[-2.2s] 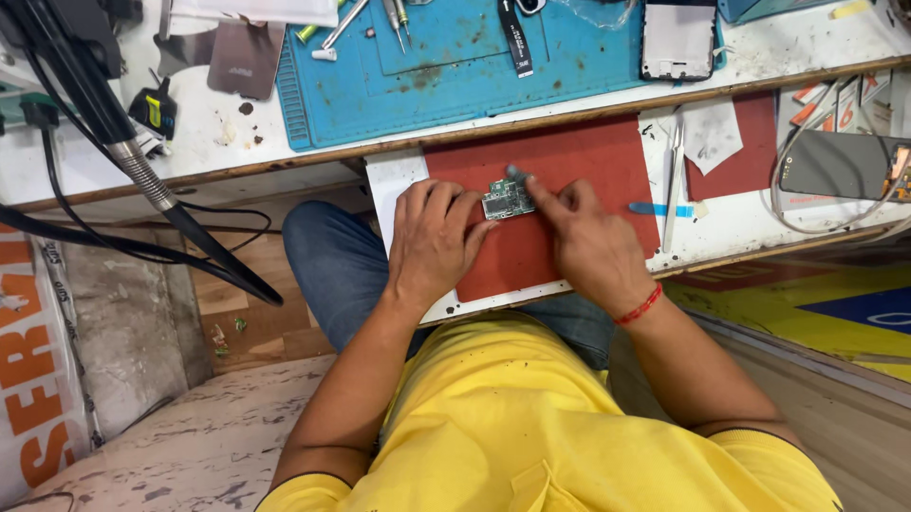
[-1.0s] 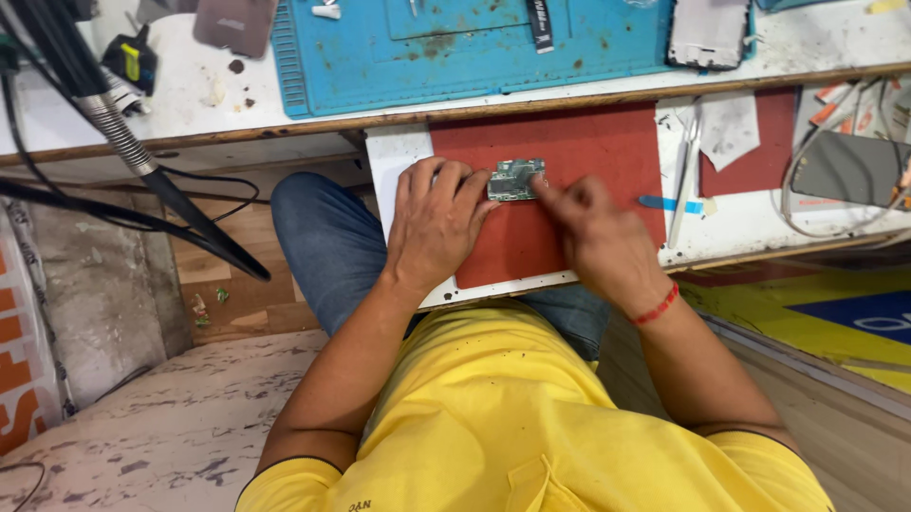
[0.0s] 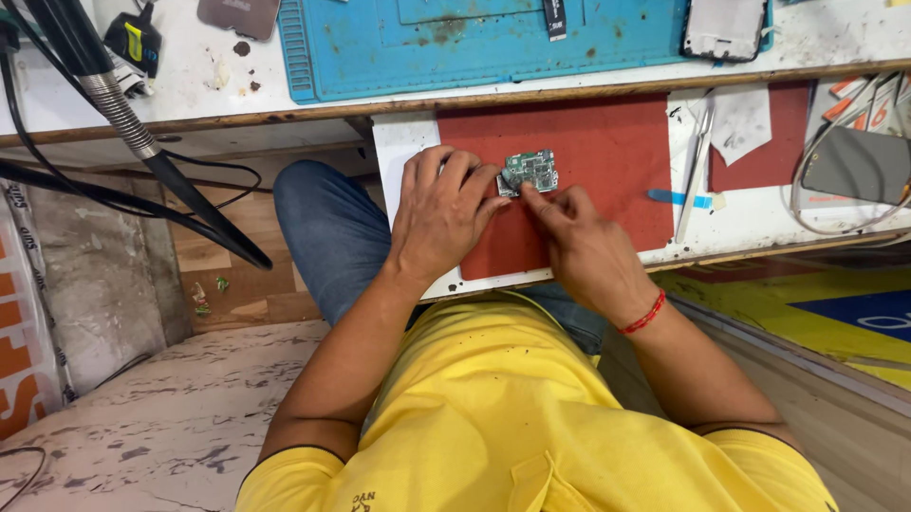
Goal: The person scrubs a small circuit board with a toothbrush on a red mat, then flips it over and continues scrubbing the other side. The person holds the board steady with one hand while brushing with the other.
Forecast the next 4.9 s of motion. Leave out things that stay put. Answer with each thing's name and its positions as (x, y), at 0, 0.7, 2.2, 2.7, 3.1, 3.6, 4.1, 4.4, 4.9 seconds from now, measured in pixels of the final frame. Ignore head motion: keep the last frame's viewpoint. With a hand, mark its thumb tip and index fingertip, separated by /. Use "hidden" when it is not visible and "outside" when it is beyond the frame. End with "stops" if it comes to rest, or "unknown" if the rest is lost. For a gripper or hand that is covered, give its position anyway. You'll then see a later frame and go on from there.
toothbrush: (518, 185) (534, 181) (517, 203) (516, 189) (518, 172) (523, 183) (529, 189) (550, 164) (541, 160)
right hand: (554, 226)/(526, 182) (570, 227)/(541, 182) (546, 235)/(519, 191) (558, 237)/(524, 193) (558, 222)/(525, 179) (557, 224)/(529, 182) (575, 233)/(540, 191) (581, 210)/(559, 170) (580, 213)/(551, 168)

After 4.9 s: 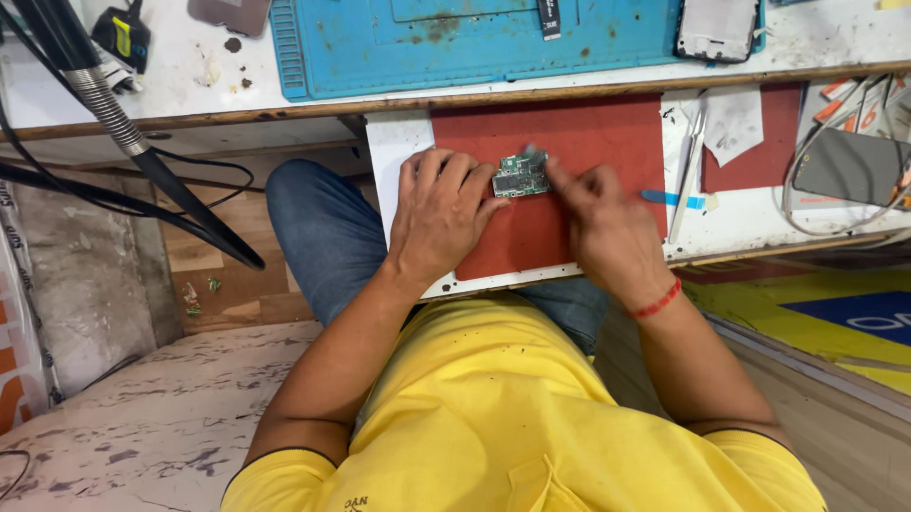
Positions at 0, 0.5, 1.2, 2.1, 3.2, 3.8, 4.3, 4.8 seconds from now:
toothbrush: (541, 159) (533, 176) (518, 190) (523, 170) (527, 162) (527, 185) (529, 203) (535, 183)
left hand: (507, 206)/(493, 169) (506, 207)/(496, 169) (504, 206)/(494, 171) (504, 204)/(489, 166) (505, 207)/(496, 200) (504, 205)/(492, 169) (503, 198)/(491, 167) (506, 208)/(493, 178)
right hand: (581, 212)/(551, 167) (578, 225)/(540, 181) (560, 237)/(525, 193) (555, 228)/(534, 183) (562, 217)/(534, 170) (570, 229)/(532, 185) (573, 240)/(538, 199) (577, 235)/(543, 185)

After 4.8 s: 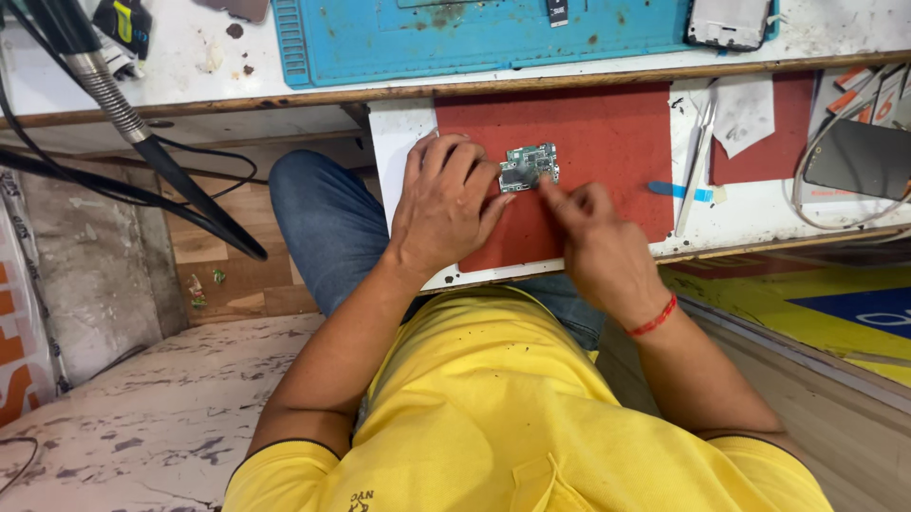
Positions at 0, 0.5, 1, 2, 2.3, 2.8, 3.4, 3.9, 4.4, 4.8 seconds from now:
small green circuit board: (530, 168) (527, 169) (529, 167) (530, 168) (529, 170) (528, 170) (533, 172) (529, 187) stops
toothbrush: (535, 176) (525, 177) (529, 179) (535, 174) (521, 162) (550, 161) (529, 186) (516, 199) (524, 200) (541, 174)
left hand: (506, 201)/(493, 171) (507, 203)/(495, 164) (506, 204)/(495, 166) (508, 206)/(495, 164) (512, 205)/(494, 158) (512, 205)/(498, 172) (513, 213)/(501, 170) (513, 228)/(496, 183) (511, 214)/(497, 178) (513, 219)/(505, 183)

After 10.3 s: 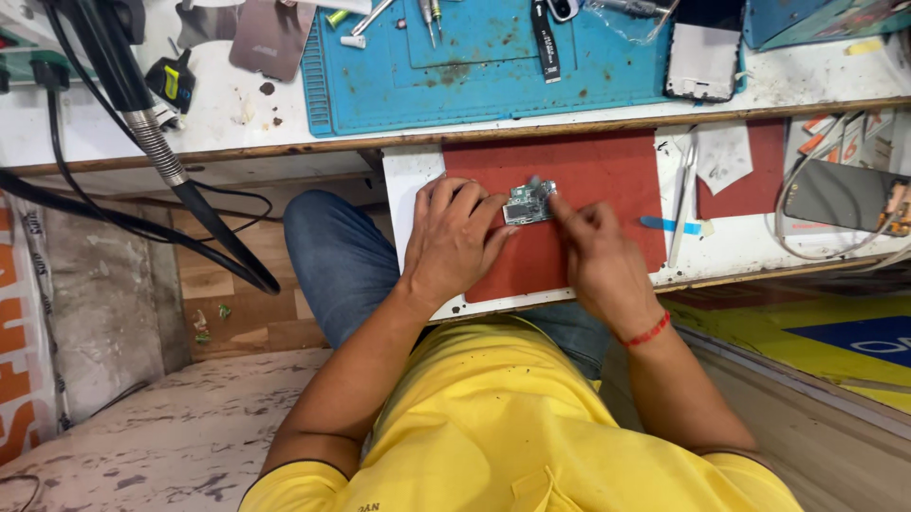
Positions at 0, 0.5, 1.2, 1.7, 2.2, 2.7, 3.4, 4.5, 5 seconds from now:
toothbrush: (544, 192) (550, 202) (529, 215) (533, 209) (537, 210) (537, 213) (523, 217) (543, 195) (538, 207)

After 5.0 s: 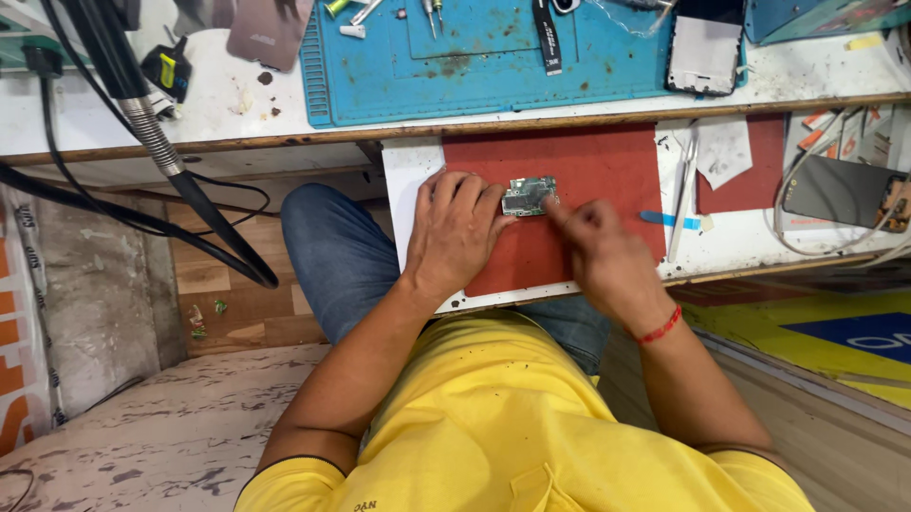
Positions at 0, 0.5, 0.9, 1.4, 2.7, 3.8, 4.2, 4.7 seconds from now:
toothbrush: (541, 198) (535, 208) (560, 191) (541, 206) (535, 207) (542, 182) (537, 201) (529, 216)
right hand: (575, 237)/(551, 197) (586, 245)/(554, 205) (584, 238)/(565, 200) (579, 246)/(554, 202) (570, 251)/(547, 202) (566, 237)/(542, 197) (571, 248)/(543, 207) (568, 254)/(542, 211)

